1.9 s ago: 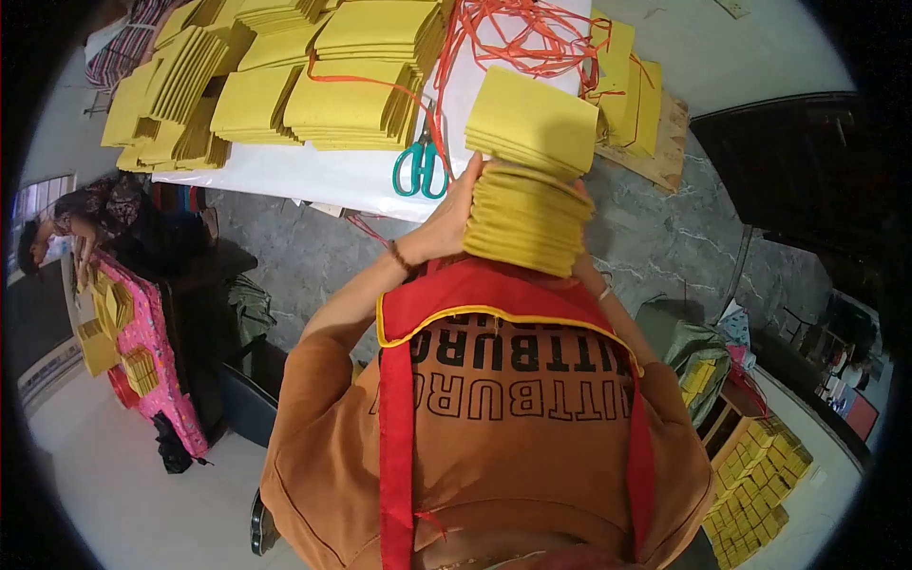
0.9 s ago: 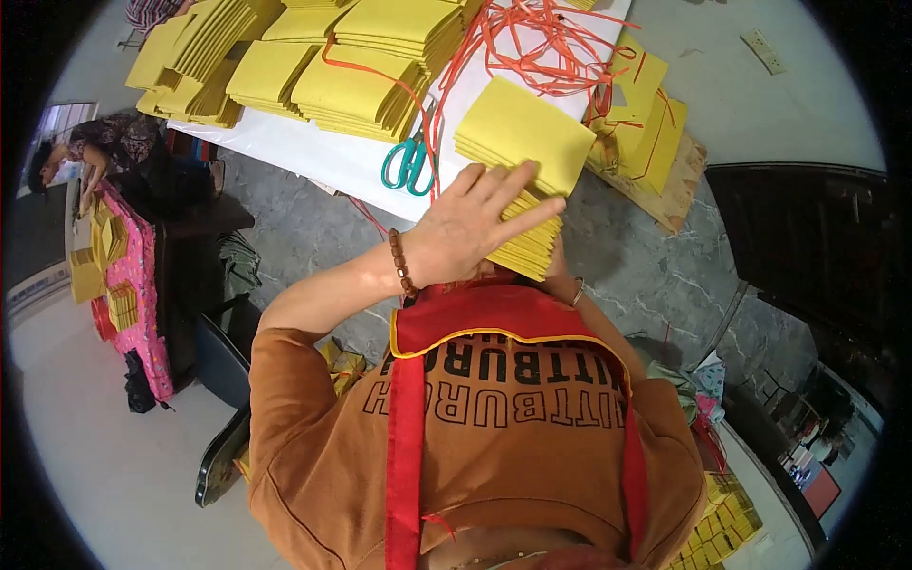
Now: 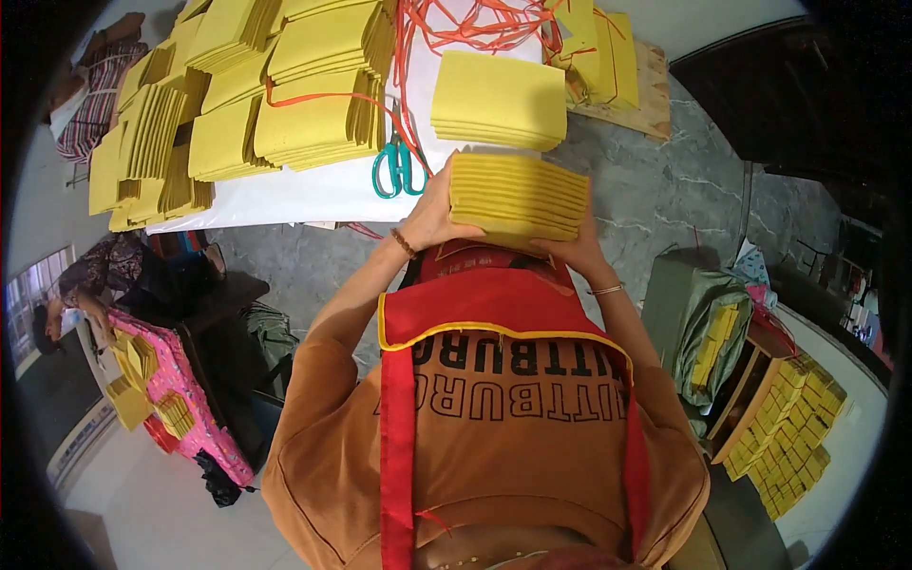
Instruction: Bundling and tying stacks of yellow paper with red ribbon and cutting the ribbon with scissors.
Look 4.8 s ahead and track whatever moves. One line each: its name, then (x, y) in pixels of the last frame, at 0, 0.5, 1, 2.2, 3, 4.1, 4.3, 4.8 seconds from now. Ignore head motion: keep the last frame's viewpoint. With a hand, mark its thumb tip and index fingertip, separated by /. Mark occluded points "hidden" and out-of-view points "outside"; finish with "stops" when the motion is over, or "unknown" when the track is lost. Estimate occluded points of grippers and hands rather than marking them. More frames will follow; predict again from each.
stack of folded yellow paper: (519, 199) (522, 192) (512, 190) (527, 190) (524, 195) (511, 70) (508, 66) (504, 78)
left hand: (487, 229)/(459, 147) (482, 207)/(472, 155) (473, 213)/(467, 154) (500, 229)/(481, 142) (503, 216)/(498, 177) (550, 139)/(541, 120) (545, 139)/(536, 119) (462, 144)/(446, 131)
right hand: (534, 251)/(583, 176) (539, 228)/(576, 167) (531, 223)/(555, 165) (515, 233)/(540, 175) (521, 237)/(533, 189) (536, 31)/(527, 45) (536, 31)/(524, 44) (531, 50)/(506, 48)

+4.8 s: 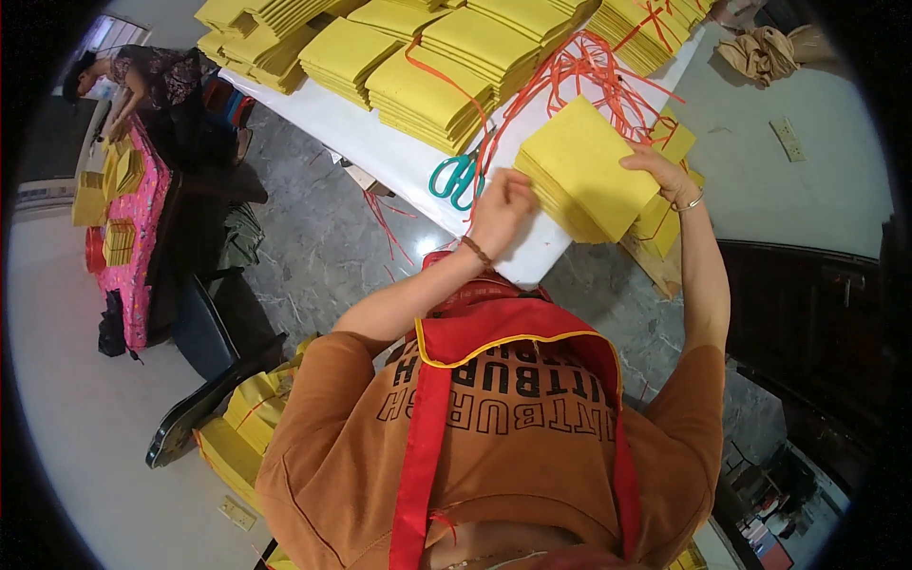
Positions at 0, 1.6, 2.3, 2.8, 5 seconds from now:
stack of folded yellow paper: (587, 168) (588, 164) (596, 159) (612, 156) (612, 169)
long red ribbon: (596, 74) (596, 74) (596, 74) (599, 86) (431, 5)
short red ribbon scrap: (449, 81) (341, 225) hidden hidden hidden
left hand: (525, 193)/(520, 176) (318, 299)/(316, 298) (440, 116)/(452, 120) (562, 103)/(575, 85) unknown

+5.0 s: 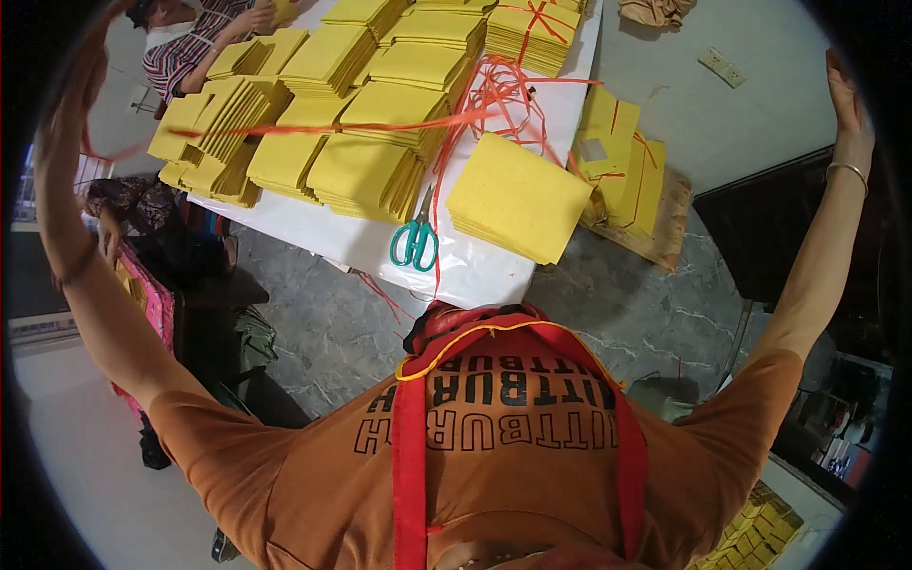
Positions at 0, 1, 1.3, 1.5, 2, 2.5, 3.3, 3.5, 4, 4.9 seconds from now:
stack of folded yellow paper: (519, 197) (519, 197) (519, 197) (519, 197) (519, 197) (519, 197) (519, 197) (519, 197) (511, 211) (542, 239)
long red ribbon: (306, 130) (512, 92) (537, 47) (529, 40) (537, 94) (533, 132) (528, 181) (524, 195) (527, 213) (556, 281)
right hand: (810, 67)/(794, 55) (580, 21)/(558, 23) outside outside (562, 63)/(535, 72) (561, 77)/(540, 87) (569, 89)/(559, 104) (550, 133)/(548, 151) (549, 180)/(551, 194) (579, 242)/(568, 252)

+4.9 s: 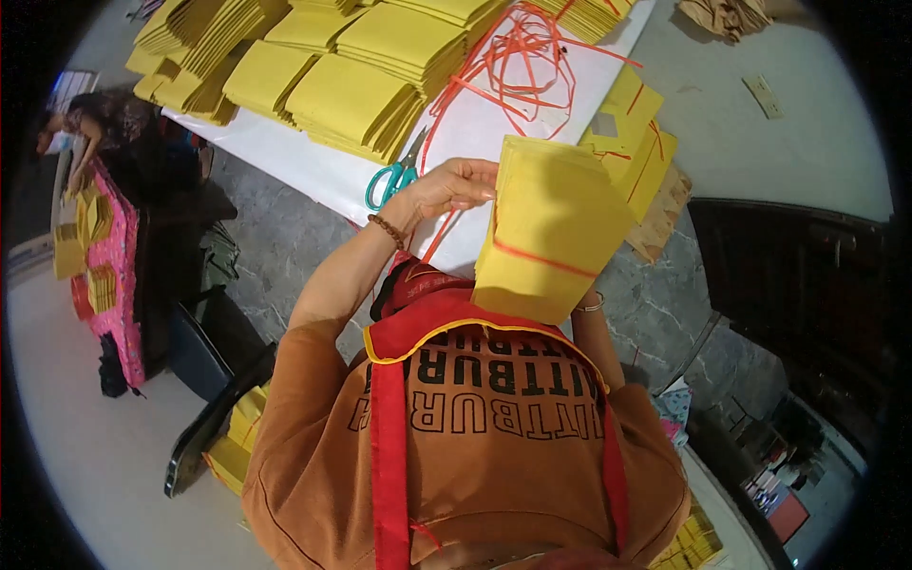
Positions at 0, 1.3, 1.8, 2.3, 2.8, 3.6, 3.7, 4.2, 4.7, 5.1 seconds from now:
stack of folded yellow paper: (549, 231) (566, 338) (544, 323) (539, 304) (544, 334) (505, 237) (492, 213) (518, 170) (510, 166) (505, 170)
long red ribbon: (542, 261) (517, 266) (497, 277) (495, 272) (484, 307) (492, 242) (481, 213) (488, 163) (494, 156) (580, 180)
left hand: (492, 194)/(511, 176) (625, 159)/(647, 156) (537, 194)/(551, 178) (512, 202)/(529, 190) (643, 317)/(667, 277) (504, 200)/(524, 152) (480, 172)/(494, 137) (453, 136)/(448, 133) (453, 130)/(450, 128) (445, 131)/(432, 120)
right hand: (574, 223)/(560, 230) (565, 173)/(531, 184) (576, 174)/(536, 175) (581, 209)/(544, 202) (589, 246)/(557, 234) (555, 224)/(534, 219) (565, 219)/(543, 216) (593, 187)/(572, 176) (568, 164)/(548, 161) (619, 193)/(611, 182)

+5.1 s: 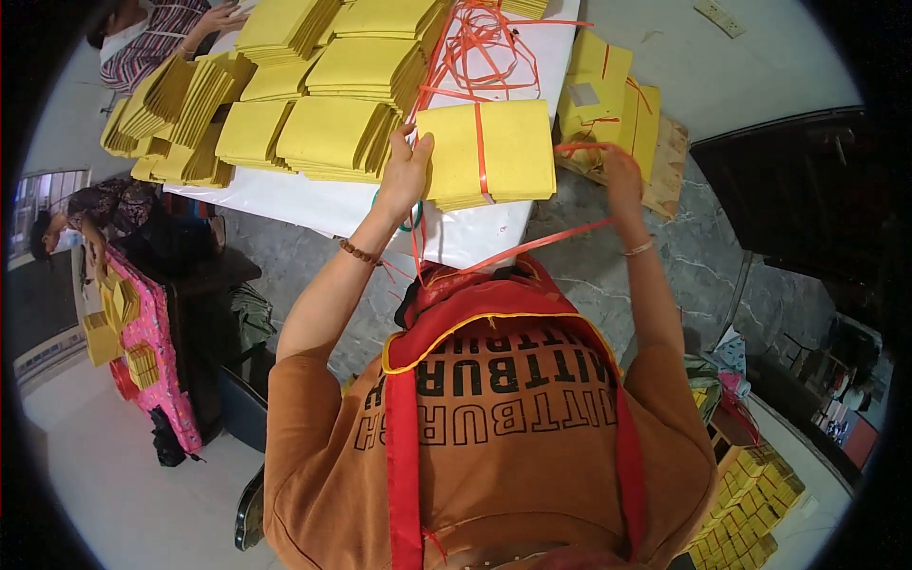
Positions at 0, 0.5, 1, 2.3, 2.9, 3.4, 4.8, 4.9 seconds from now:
long red ribbon: (567, 148) (578, 148) (494, 152) (397, 113) (484, 132) (496, 135) (495, 147) (494, 147)
left hand: (425, 137)/(413, 131) (428, 133)/(414, 125) (417, 117)/(417, 82) unknown
right hand: (607, 149)/(598, 141) (613, 134)/(590, 131) (480, 115)/(475, 127) (481, 133)/(471, 132) (481, 130)/(471, 136) (498, 104)/(500, 131) (533, 155)/(547, 164) (532, 155)/(546, 164)

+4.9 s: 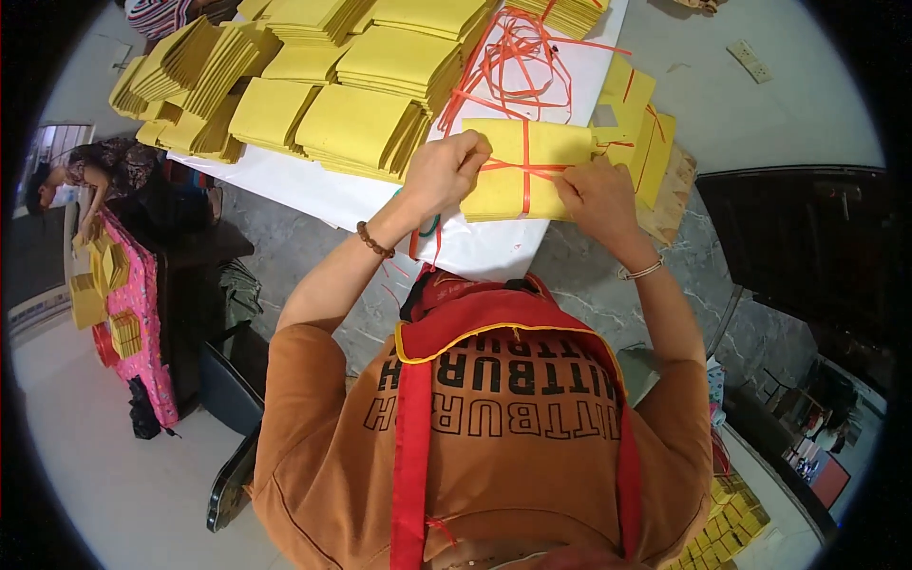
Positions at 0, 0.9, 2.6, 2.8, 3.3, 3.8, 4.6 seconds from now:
left hand: (484, 156)/(482, 155) (480, 149)/(484, 123) (514, 173)/(514, 161) (508, 170)/(509, 161) (513, 158)/(512, 171) (515, 151)/(513, 165) (480, 137)/(481, 123)
right hand: (562, 182)/(573, 191) (504, 180)/(507, 164) (530, 134)/(529, 134) (529, 146)/(531, 128) (519, 172)/(525, 160) (522, 170)/(528, 163) (537, 181)/(543, 178)

